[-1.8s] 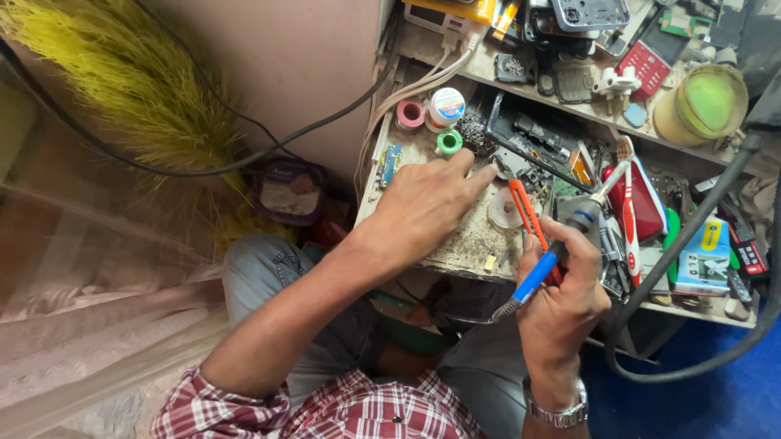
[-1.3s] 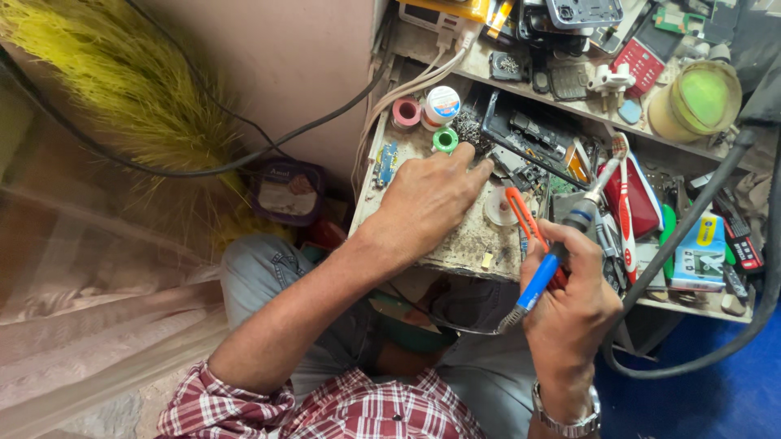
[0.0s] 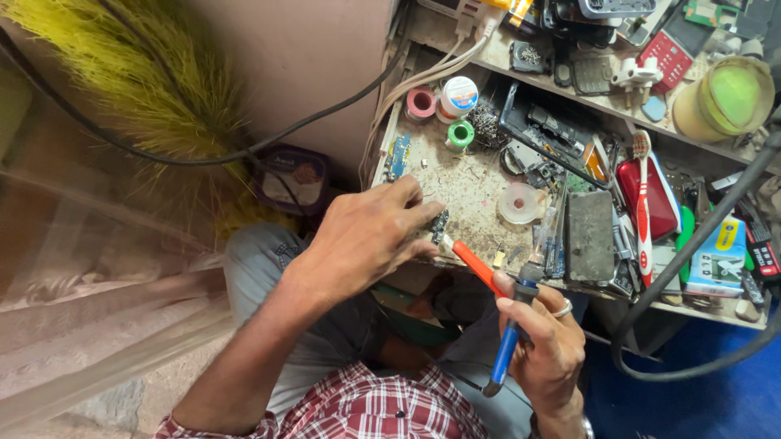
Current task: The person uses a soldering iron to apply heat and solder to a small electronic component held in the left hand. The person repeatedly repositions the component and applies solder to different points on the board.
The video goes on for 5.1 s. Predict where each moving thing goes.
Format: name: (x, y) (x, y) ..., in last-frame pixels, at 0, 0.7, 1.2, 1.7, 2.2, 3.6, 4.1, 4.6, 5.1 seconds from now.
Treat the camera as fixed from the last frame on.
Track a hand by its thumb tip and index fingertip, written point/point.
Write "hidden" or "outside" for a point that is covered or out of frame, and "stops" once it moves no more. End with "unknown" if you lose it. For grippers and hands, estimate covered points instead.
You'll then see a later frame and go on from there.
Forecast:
blue-handled soldering iron: (524, 295) (583, 294) (615, 273) (571, 243) (498, 275) (504, 299) (509, 298) (513, 299) (505, 297)
orange utility knife: (483, 272) (540, 264) (568, 249) (527, 226) (526, 244) stops
small black circuit board: (438, 227) (436, 228) (422, 224) (420, 222) (422, 221) (419, 228) (421, 224) (393, 222) (362, 243)
left hand: (434, 255)/(440, 209) (432, 253)/(436, 214) (420, 251)/(422, 207) (417, 249)/(420, 205) (419, 247)/(420, 206) (412, 233)/(422, 211) (419, 230)/(417, 211) (387, 224)/(381, 209) (354, 235)/(363, 229)
right hand: (498, 301)/(512, 296) (542, 290)/(573, 291) (569, 271)/(595, 275) (532, 247)/(553, 243) (483, 291)/(511, 250) (505, 303)/(505, 279) (516, 308)/(516, 279) (521, 310)/(520, 279) (517, 307)/(515, 275)

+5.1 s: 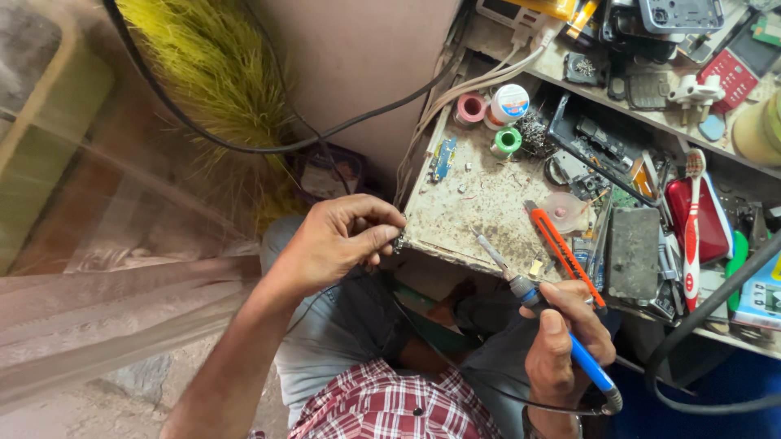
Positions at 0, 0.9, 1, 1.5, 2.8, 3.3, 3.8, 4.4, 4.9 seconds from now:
blue-handled soldering iron: (537, 305) (499, 309) (495, 300) (495, 295) (488, 291) (492, 287) (491, 287) (489, 282) (492, 280)
left hand: (393, 231)/(401, 226) (390, 234)/(394, 225) (392, 232)/(396, 217) (392, 230)/(399, 217) (395, 233)/(390, 198) stops
right hand: (550, 315)/(548, 284) (503, 318)/(506, 287) (499, 312)/(503, 281) (493, 307)/(499, 279) (480, 300)/(488, 272) (491, 292)/(493, 268) (491, 288)/(491, 268) (493, 281)/(490, 266) (498, 281)/(494, 265)

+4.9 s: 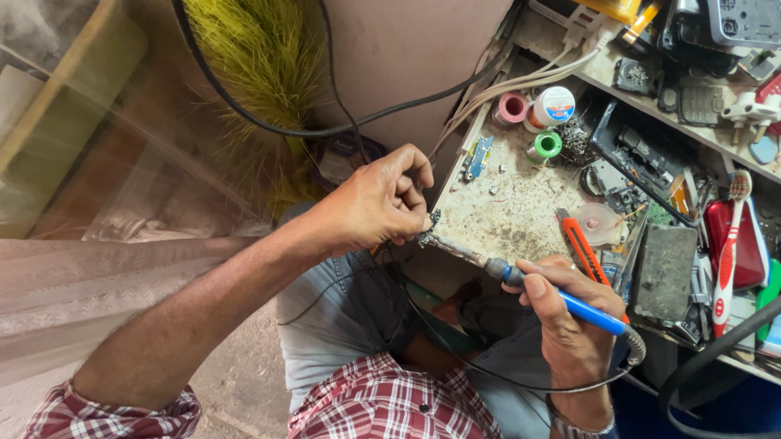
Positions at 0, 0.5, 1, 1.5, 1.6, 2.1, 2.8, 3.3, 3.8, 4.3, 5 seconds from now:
blue-handled soldering iron: (522, 280) (521, 281) (527, 278) (526, 279) (526, 279) (520, 280) (523, 280) (524, 279) (548, 281) (599, 301) (501, 267)
small black circuit board: (430, 228) (430, 228) (430, 227) (430, 228) (430, 228) (430, 229) (429, 229) (430, 228) (429, 229) (432, 232) (454, 260)
left hand: (428, 223)/(427, 189) (428, 221)/(428, 189) (429, 222)/(426, 189) (429, 222)/(427, 190) (429, 222)/(427, 190) (429, 222)/(426, 191) (431, 223)/(426, 191) (430, 223)/(426, 191) (428, 219)/(435, 200) (424, 222)/(424, 218) (442, 279)/(438, 252)
right hand: (529, 282)/(524, 266) (525, 281)/(521, 265) (536, 277)/(527, 263) (534, 277)/(524, 266) (536, 278)/(526, 265) (526, 279)/(519, 267) (530, 278)/(523, 263) (532, 276)/(525, 264) (569, 283)/(552, 268) (611, 347)/(613, 295) (471, 274)/(499, 258)

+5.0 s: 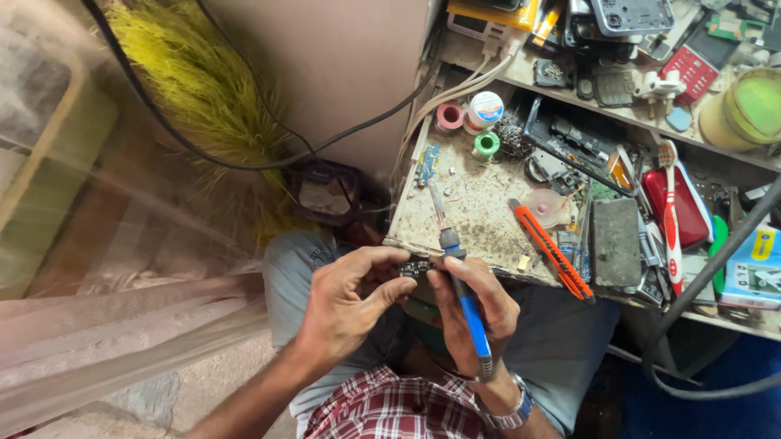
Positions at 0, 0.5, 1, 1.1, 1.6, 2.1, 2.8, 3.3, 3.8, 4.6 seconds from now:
blue-handled soldering iron: (456, 266) (532, 270) (578, 262) (589, 263) (518, 279) (503, 279) (489, 279) (498, 281) (588, 278) (507, 292)
small black circuit board: (415, 267) (397, 262) (377, 249) (375, 245) (384, 242) (392, 239) stops
left hand: (408, 286)/(402, 261) (382, 274)/(387, 253) (360, 248)/(378, 226) (361, 240)/(373, 214) (374, 231)/(383, 226) (393, 247)/(391, 228) (394, 259)/(389, 224) (392, 263)/(391, 227) (393, 271)/(393, 232) (391, 265)/(394, 228)
right hand: (433, 277)/(451, 258) (503, 273)/(517, 261) (537, 259)/(555, 249) (541, 258)/(558, 254) (484, 278)/(492, 273) (472, 280)/(479, 273) (462, 283)/(466, 275) (471, 291)/(483, 275) (549, 286)/(570, 270) (509, 317)/(517, 272)

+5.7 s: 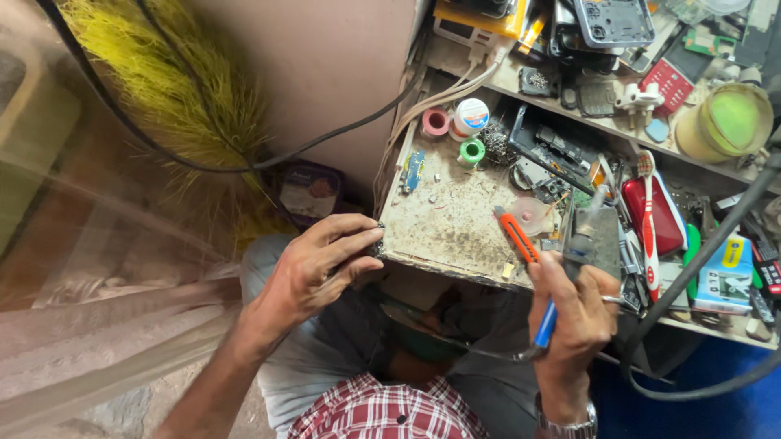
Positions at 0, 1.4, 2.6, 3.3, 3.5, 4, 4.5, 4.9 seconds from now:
blue-handled soldering iron: (570, 265) (588, 210) (611, 261) (468, 295) (456, 303) (445, 304) (451, 303) (509, 284)
orange utility knife: (527, 248) (560, 202) (543, 257) (428, 280) (421, 283) (417, 283) (423, 279) (478, 257)
small black circuit board: (377, 240) (512, 227) (401, 239) (374, 246) stops
left hand: (376, 268)/(380, 231) (510, 245)/(533, 210) (398, 264)/(404, 225) (370, 265)/(374, 234) stops
right hand: (536, 262)/(548, 251) (579, 229)/(568, 204) (551, 281)/(586, 261) (445, 306)/(451, 301) (436, 319)/(437, 313) (435, 329)/(428, 319) (449, 325)/(434, 317) (485, 286)/(487, 288)

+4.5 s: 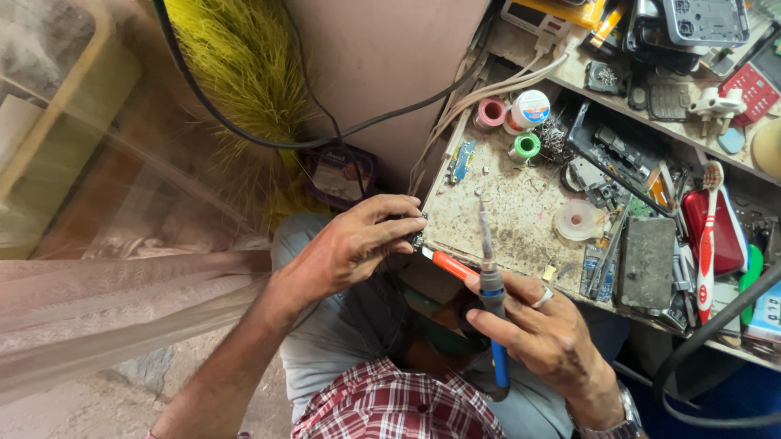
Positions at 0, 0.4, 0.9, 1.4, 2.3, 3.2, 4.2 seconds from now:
blue-handled soldering iron: (493, 299) (556, 286) (615, 277) (595, 256) (526, 266) (524, 262) (490, 313)
orange utility knife: (464, 272) (524, 256) (590, 255) (574, 251) (569, 266) stops
right hand: (487, 321)/(475, 310) (528, 286)/(534, 288) (587, 282)/(592, 275) (559, 261)/(590, 241) (517, 263)/(541, 243) (516, 262)/(533, 241) (490, 319)/(495, 295)

